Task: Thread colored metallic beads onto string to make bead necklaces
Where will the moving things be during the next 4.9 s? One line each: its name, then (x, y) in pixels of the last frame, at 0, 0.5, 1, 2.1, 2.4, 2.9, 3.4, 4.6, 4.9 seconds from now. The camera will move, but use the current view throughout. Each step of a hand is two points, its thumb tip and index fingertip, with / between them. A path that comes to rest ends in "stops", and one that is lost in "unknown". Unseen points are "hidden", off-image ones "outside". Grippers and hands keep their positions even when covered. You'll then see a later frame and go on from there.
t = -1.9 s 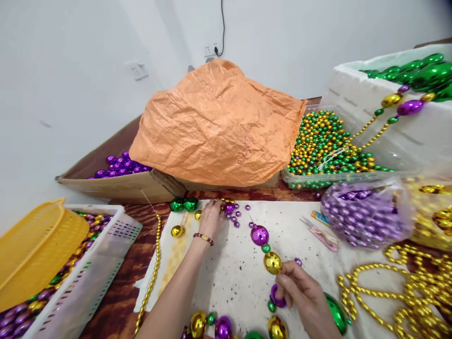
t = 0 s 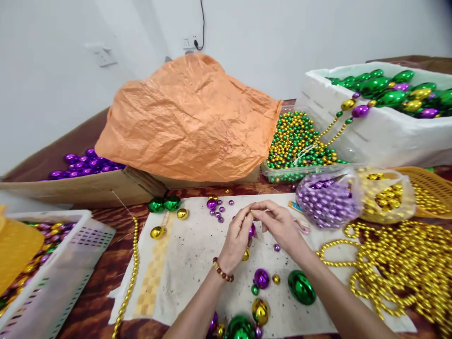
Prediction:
long beading needle: (250, 216) (271, 191) (291, 171) (269, 186) (262, 191) (267, 189) (259, 201) (228, 258) (228, 259)
chunky multicolored bead necklace: (242, 327) (242, 327) (242, 327) outside outside stops
medium purple bead: (251, 230) (253, 230) hidden (248, 254) (245, 251) stops
medium gold bead: (245, 253) (248, 244) (256, 244) (267, 256) stops
large green bead: (172, 202) (172, 202) (172, 202) (172, 202) (172, 202) (174, 200) (176, 197) (198, 222) (197, 222)
left hand: (252, 216)/(256, 205) (258, 216)/(265, 214) (272, 216)/(277, 218) (247, 243)/(250, 240) (183, 214)/(182, 206) (187, 203)/(179, 199) (187, 199)/(176, 188) (185, 219)/(196, 210) (184, 218)/(194, 210)
right hand: (257, 212)/(253, 211) (293, 164)/(289, 168) (285, 178)/(277, 183) unknown

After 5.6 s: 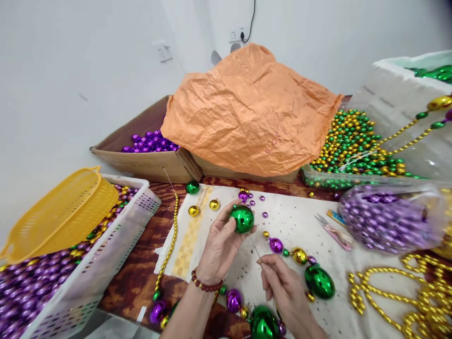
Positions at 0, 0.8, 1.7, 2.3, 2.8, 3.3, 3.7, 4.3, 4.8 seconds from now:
long beading needle: (255, 248) (253, 246) (251, 230) (246, 232) (241, 234) (242, 236) (239, 243) (236, 230) (282, 201)
large green bead: (242, 218) (248, 229) (262, 244) (255, 247) (250, 251) (248, 245) (250, 257) (260, 265) (295, 268)
small purple bead: hidden hidden hidden (233, 203) (227, 208) (239, 230) (244, 250) hidden hidden
left hand: (236, 218)/(236, 201) (241, 226)/(245, 212) (244, 208)/(250, 202) (230, 203)/(236, 200) (225, 208)/(232, 205) (238, 222)/(245, 222) (238, 229)/(246, 226) (229, 237)/(236, 224) (286, 282)/(288, 261)
right hand: (265, 266)/(258, 269) (260, 258)/(253, 259) (269, 260)/(266, 270) (264, 264)/(261, 272) (261, 269)/(258, 277) (256, 261)/(254, 266) (263, 258)/(257, 260) (254, 252)/(247, 258) (290, 231)/(285, 239)

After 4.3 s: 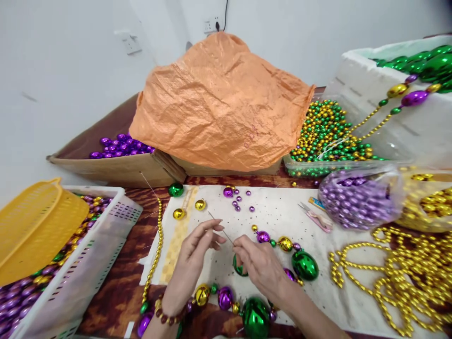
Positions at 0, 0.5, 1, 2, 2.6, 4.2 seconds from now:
long beading needle: (222, 230) (264, 196) (275, 192) (283, 142) (264, 147) (235, 239)
chunky multicolored bead necklace: (256, 316) (256, 316) (260, 330) (257, 325) (252, 323) (252, 323)
large green bead: (240, 265) (279, 261) (304, 278) (271, 256) (262, 249) (262, 249)
small purple bead: hidden hidden (298, 268) (258, 243) (252, 235) (252, 235)
medium gold bead: (201, 204) (201, 204) (201, 204) (201, 204) (201, 204) (215, 214)
left hand: (213, 239)/(221, 224) (274, 273)/(275, 252) (301, 283)/(295, 249) (269, 244)/(264, 241) (225, 223)/(224, 216) (209, 213)/(216, 202)
right hand: (240, 250)/(234, 257) (273, 224)/(269, 232) (292, 224)/(284, 222) (283, 197)/(275, 195) (260, 208)/(252, 204) (250, 260)/(243, 263)

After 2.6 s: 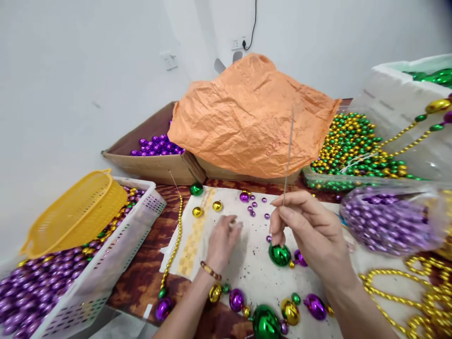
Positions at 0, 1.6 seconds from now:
long beading needle: (289, 155) (250, 241)
medium gold bead: (218, 206) (233, 214)
left hand: (240, 224)/(239, 218) (229, 212)/(234, 203)
right hand: (282, 209)/(274, 205) (263, 263)/(256, 265)

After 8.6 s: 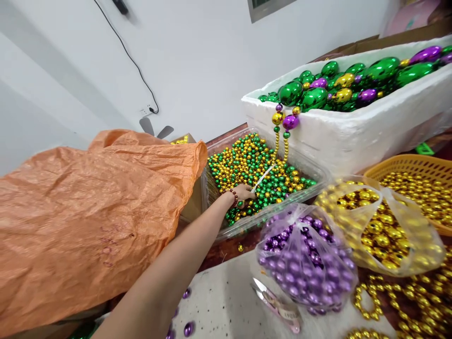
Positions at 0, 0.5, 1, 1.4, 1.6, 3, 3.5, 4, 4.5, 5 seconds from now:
handful of small mixed beads: hidden (233, 194) (214, 321) (199, 314) (205, 316) outside stops
left hand: (259, 198)/(255, 196) (247, 179)/(244, 182) (227, 307)/(233, 304) (190, 334)/(192, 328) (193, 338)/(197, 325) outside/(185, 336) outside outside outside outside

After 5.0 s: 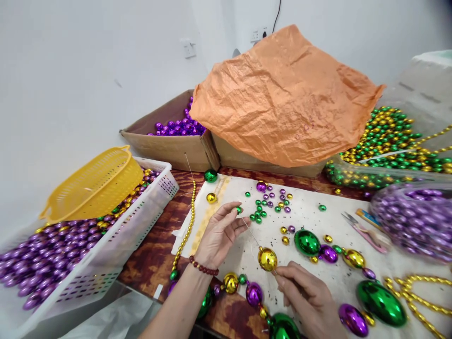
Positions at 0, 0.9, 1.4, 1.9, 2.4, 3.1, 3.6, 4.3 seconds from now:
long beading needle: (256, 241) (254, 221) (257, 232) (265, 230) (267, 226) (253, 233) (255, 234) (260, 241)
medium gold bead: (267, 258) (261, 244) (265, 248) (275, 250) (278, 253) (265, 256) (266, 257) (265, 250)
small green bead: (239, 210) (255, 227) (259, 235) (268, 236) (271, 236) (256, 239) (258, 240) (257, 235)
medium purple bead: (261, 186) (261, 186) (261, 186) (261, 186) (261, 185) (236, 201) (239, 202) (253, 223)
left hand: (238, 211)/(239, 204) (252, 225)/(256, 216) (256, 228)/(259, 229) (256, 220)/(264, 211) (262, 189)/(265, 184) (231, 197)/(237, 195) (235, 199)/(238, 196) (249, 220)/(253, 211)
right hand: (278, 278)/(271, 277) (267, 259)/(263, 261) (269, 259)/(269, 265) (280, 260)/(278, 269) (286, 264)/(282, 274) (274, 270)/(271, 277) (274, 271)/(272, 280) (273, 260)/(269, 265)

